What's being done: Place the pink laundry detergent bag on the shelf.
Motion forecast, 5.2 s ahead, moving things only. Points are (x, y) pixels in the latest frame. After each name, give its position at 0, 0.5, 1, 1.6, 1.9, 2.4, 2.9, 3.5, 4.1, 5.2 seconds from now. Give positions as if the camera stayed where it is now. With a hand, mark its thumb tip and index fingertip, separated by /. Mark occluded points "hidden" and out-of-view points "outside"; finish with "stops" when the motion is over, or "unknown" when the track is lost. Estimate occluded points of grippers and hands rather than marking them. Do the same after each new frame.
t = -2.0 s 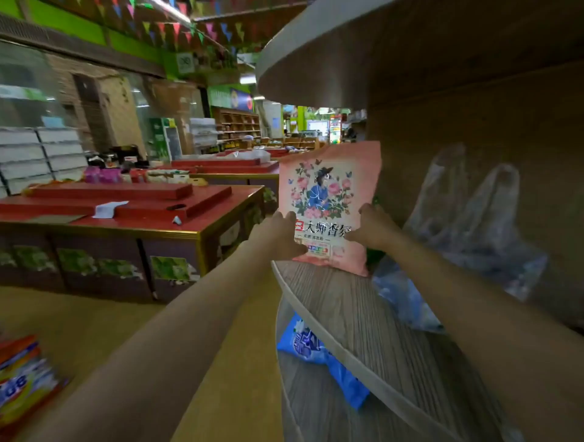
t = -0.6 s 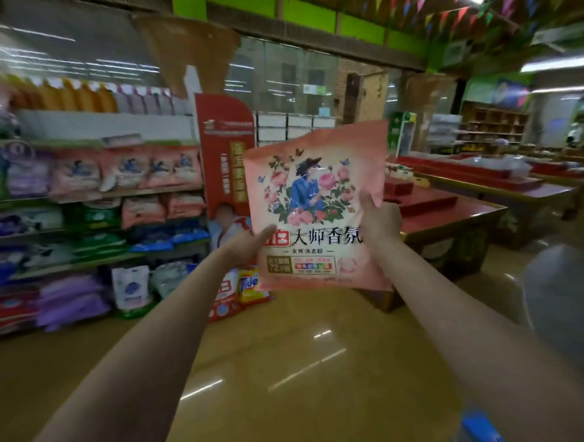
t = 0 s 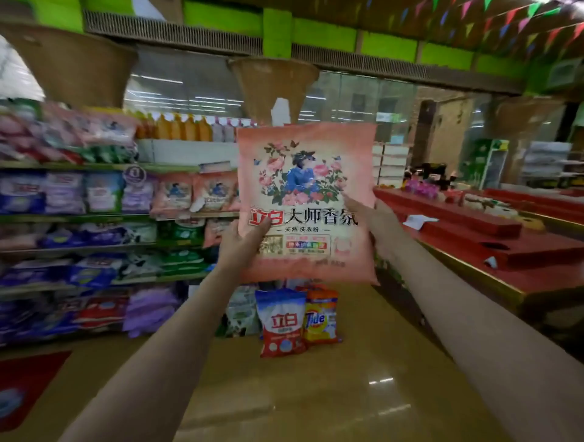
pink floral detergent bag: (307, 202) (254, 191) (224, 184) (191, 170) (200, 167) (198, 166) (199, 156) (216, 148) (250, 143) (261, 152)
left hand: (272, 220)/(266, 224) (229, 187)/(220, 194) (205, 178)/(198, 187) (166, 162)/(160, 175) (176, 161)/(173, 171) (177, 156)/(175, 165) (173, 150)/(174, 158) (199, 146)/(202, 152) (235, 153)/(233, 148) (248, 160)/(245, 156)
right hand: (342, 201)/(348, 196) (279, 192)/(281, 196) (256, 178)/(258, 183) (206, 161)/(207, 173) (213, 159)/(216, 168) (212, 155)/(214, 160) (207, 150)/(209, 156) (220, 150)/(227, 154) (247, 151)/(254, 151) (261, 162)/(271, 159)

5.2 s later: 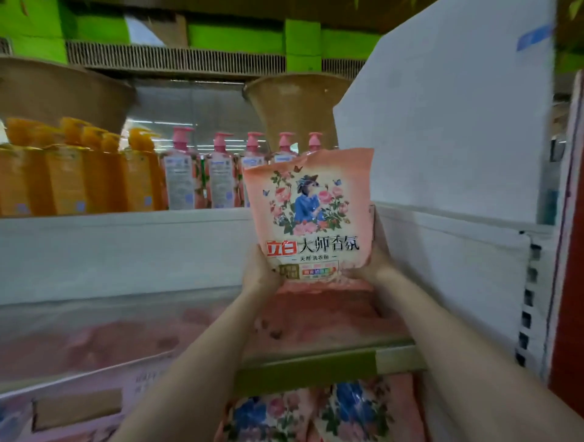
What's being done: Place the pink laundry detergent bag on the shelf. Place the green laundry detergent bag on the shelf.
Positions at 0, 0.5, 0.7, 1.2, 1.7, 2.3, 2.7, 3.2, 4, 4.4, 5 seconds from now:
pink floral detergent bag: (313, 219) (311, 218) (312, 220) (313, 215) (296, 223) stops
pink floral detergent bag: outside outside outside outside outside outside outside outside outside outside (5, 181)
right hand: (333, 274)/(355, 250) (341, 276)/(347, 254) (336, 275)/(336, 252) (356, 283)/(352, 269) (258, 281)/(265, 272) outside outside outside outside outside outside

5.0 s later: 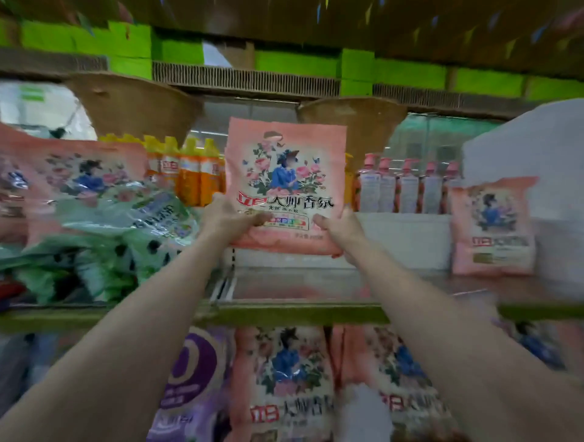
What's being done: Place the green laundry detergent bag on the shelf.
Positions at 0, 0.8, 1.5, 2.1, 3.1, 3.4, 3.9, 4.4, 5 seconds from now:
pink floral detergent bag: (286, 186) (498, 213) (504, 230) (501, 227) (512, 228) stops
left hand: (273, 213)/(229, 208) (508, 233)/(460, 226) (495, 256)/(493, 252) (492, 248)/(477, 248) (477, 257)/(458, 247) (422, 261)/(405, 249) (295, 268)/(276, 259) (136, 309)/(121, 294) (165, 242)/(129, 262)
right hand: (308, 214)/(326, 211) (549, 243)/(554, 234) (560, 251)/(560, 238) (538, 263)/(532, 249) (502, 262)/(499, 265) (457, 264)/(447, 260) (343, 274)/(334, 260) (228, 287)/(228, 277) (199, 244)/(202, 238)

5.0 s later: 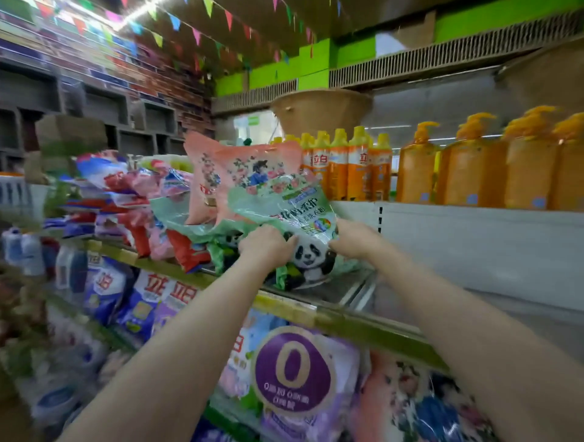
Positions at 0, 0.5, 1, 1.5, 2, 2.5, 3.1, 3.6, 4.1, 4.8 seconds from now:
green panda detergent bag: (294, 226) (295, 231) (340, 205) (513, 184) outside outside outside outside outside outside
left hand: (298, 234)/(269, 250) (312, 249)/(285, 252) (324, 246)/(291, 232) (460, 246)/(431, 228) outside outside outside outside (480, 280)/(463, 268) (257, 265)/(252, 251)
right hand: (332, 240)/(337, 234) (323, 237)/(343, 245) (366, 232)/(391, 245) (567, 246)/(579, 249) outside outside outside outside outside (315, 274)/(327, 254)

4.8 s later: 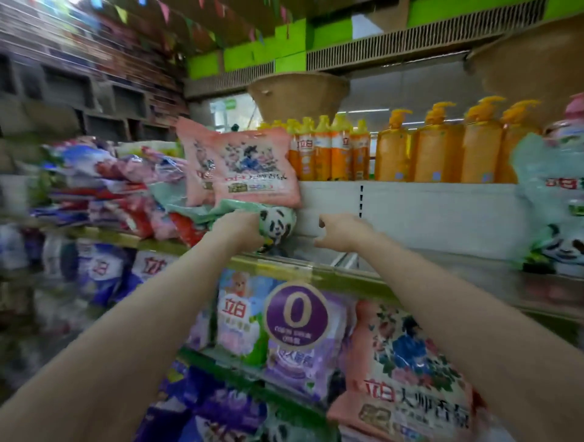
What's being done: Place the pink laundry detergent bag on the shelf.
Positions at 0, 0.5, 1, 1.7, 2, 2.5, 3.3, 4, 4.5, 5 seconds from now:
pink floral detergent bag: (254, 170) (254, 170) (256, 168) (264, 150) (274, 164) (328, 170) outside outside outside outside
left hand: (262, 235)/(255, 225) (220, 216)/(210, 213) (237, 191)/(225, 202) (242, 176)/(227, 175) (244, 199)/(223, 179) (292, 219)/(266, 193) outside outside outside outside
right hand: (311, 240)/(320, 224) (280, 220)/(292, 211) (279, 191)/(292, 192) (287, 180)/(304, 173) (300, 202)/(320, 192) (362, 220)/(390, 208) outside outside outside outside

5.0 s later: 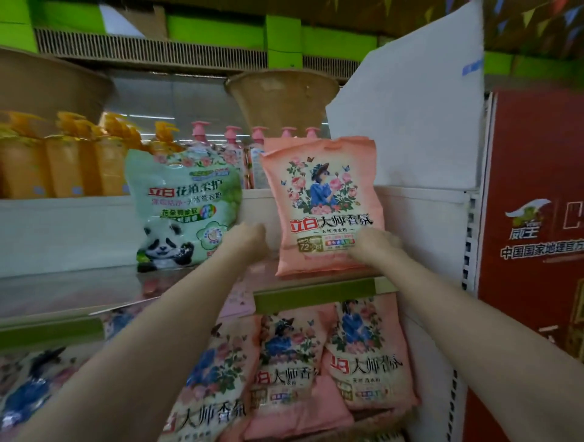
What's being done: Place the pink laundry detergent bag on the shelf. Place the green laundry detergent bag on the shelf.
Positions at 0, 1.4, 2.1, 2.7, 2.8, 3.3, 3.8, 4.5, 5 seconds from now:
green panda detergent bag: outside outside outside outside outside outside (36, 216) (181, 203) (183, 215)
left hand: (265, 247)/(260, 244) outside outside outside outside outside outside (119, 211)/(111, 214) (136, 252)/(112, 243)
right hand: (349, 246)/(358, 246) outside outside outside outside outside (40, 205)/(63, 205) (200, 208)/(204, 212) (209, 227)/(235, 242)

